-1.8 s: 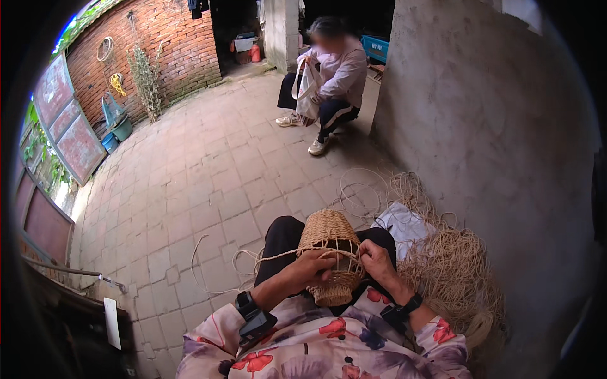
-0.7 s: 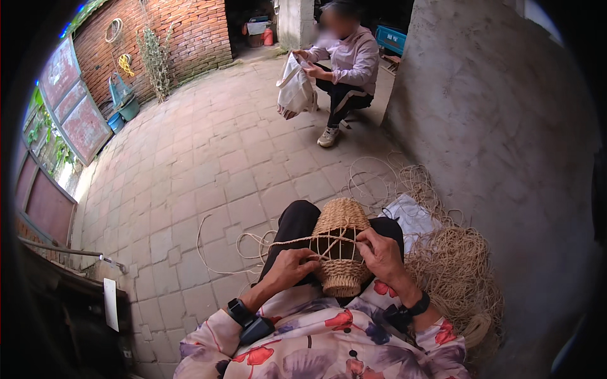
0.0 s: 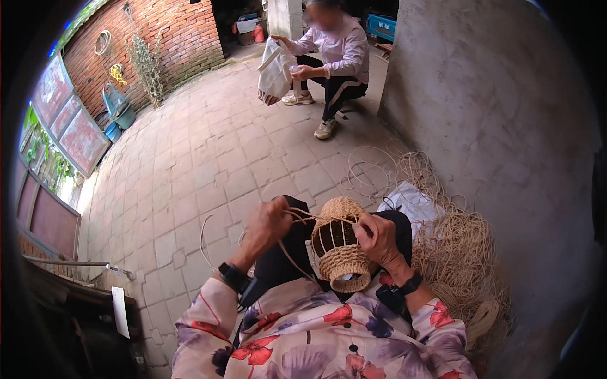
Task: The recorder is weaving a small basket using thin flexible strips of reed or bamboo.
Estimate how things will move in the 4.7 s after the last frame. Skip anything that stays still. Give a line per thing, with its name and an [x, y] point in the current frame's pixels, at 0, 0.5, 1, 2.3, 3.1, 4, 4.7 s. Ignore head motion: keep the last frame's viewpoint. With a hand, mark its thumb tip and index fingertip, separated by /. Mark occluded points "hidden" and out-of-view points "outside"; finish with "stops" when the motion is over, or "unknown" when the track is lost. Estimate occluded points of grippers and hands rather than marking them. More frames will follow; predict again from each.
long thin weaving strand: [292, 216] [266, 222] [266, 231] [262, 236] [263, 233] [272, 229] [268, 230]
left hand: [286, 214]/[285, 211] [248, 191]/[249, 196] [299, 240]/[301, 236] [295, 251]/[294, 241] [314, 246]/[316, 235] [309, 232]/[311, 232] [323, 240]/[321, 233]
right hand: [357, 225]/[364, 229] [364, 219]/[370, 225] [362, 223]/[366, 226] [349, 229]/[348, 228] [354, 235]/[353, 233] [352, 232]/[353, 228] [332, 235]/[335, 232]

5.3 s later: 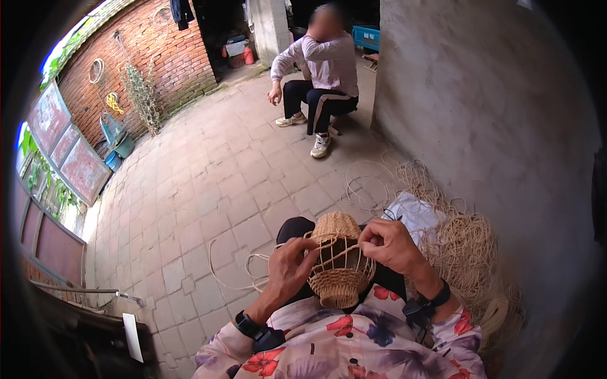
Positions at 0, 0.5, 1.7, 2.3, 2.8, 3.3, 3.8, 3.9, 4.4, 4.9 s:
long thin weaving strand: [270, 256] [278, 247] [284, 246] stops
left hand: [321, 256]/[319, 249] [330, 256]/[332, 251] [333, 248]/[333, 242] [349, 258]/[347, 250] [343, 250]/[337, 246] [343, 251]/[337, 249] [342, 253]/[336, 252] [345, 252]/[339, 250] [341, 254]/[336, 250] [337, 250]/[338, 244]
right hand: [362, 247]/[364, 243] [359, 245]/[359, 240] [366, 257]/[367, 260] [363, 250]/[363, 249] [361, 254]/[358, 250] [359, 262]/[358, 258] [357, 254]/[357, 254] [355, 255]/[356, 251] [347, 255]/[347, 252] [370, 259]/[370, 251]

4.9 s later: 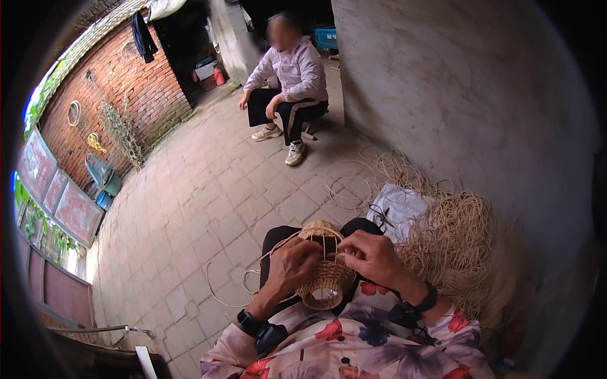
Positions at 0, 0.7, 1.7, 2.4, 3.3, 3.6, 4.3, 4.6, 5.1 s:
left hand: [313, 253]/[313, 247] [324, 259]/[327, 254] [324, 261]/[326, 257] [317, 258]/[316, 252] [320, 260]/[319, 259] [321, 254]/[319, 251] stops
right hand: [343, 257]/[343, 250] outside outside [338, 251]/[331, 255] [326, 247]/[338, 246] [326, 246]/[335, 247] [327, 246]/[336, 248] [328, 248]/[334, 248] [331, 254]/[333, 249]

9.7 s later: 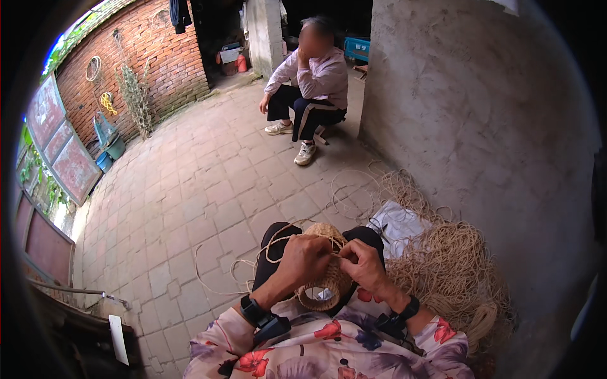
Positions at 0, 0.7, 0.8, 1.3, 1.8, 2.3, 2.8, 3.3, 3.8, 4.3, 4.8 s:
right hand: [338, 260]/[343, 256] [341, 258]/[339, 255] [341, 258]/[339, 255] [340, 260]/[337, 261] [341, 258]/[341, 255] [342, 259]/[345, 257] [338, 258]/[343, 255] [339, 255]/[344, 254] [341, 252]/[344, 250] [337, 264]/[335, 240] [340, 257]/[340, 240]

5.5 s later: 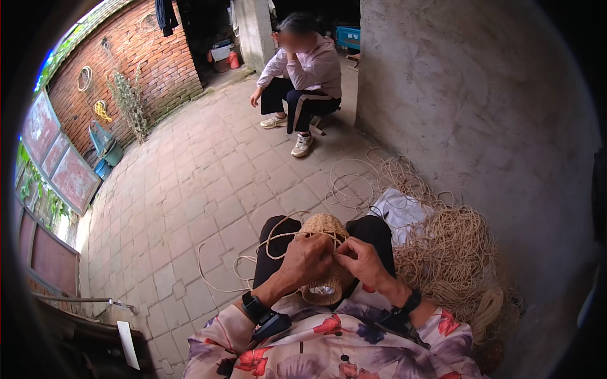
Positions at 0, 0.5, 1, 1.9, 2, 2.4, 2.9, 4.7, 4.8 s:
long thin weaving strand: [260, 244] [264, 245] [264, 245] [263, 244] [263, 245] [268, 244] [261, 248] [256, 261] [255, 259]
left hand: [326, 252]/[325, 250] [317, 260]/[317, 253] [305, 249]/[305, 244] [326, 271]/[323, 267] [329, 273]/[328, 267] [319, 261]/[320, 255] [309, 263]/[310, 256] [315, 240]/[315, 240] [310, 243]/[309, 242]
right hand: [335, 258]/[338, 255] [349, 258]/[349, 256] [347, 254]/[342, 250] [346, 267]/[341, 264] [349, 271]/[344, 267] [344, 268]/[342, 267] [344, 266]/[344, 269] [346, 257]/[348, 251] [347, 257]/[348, 251]

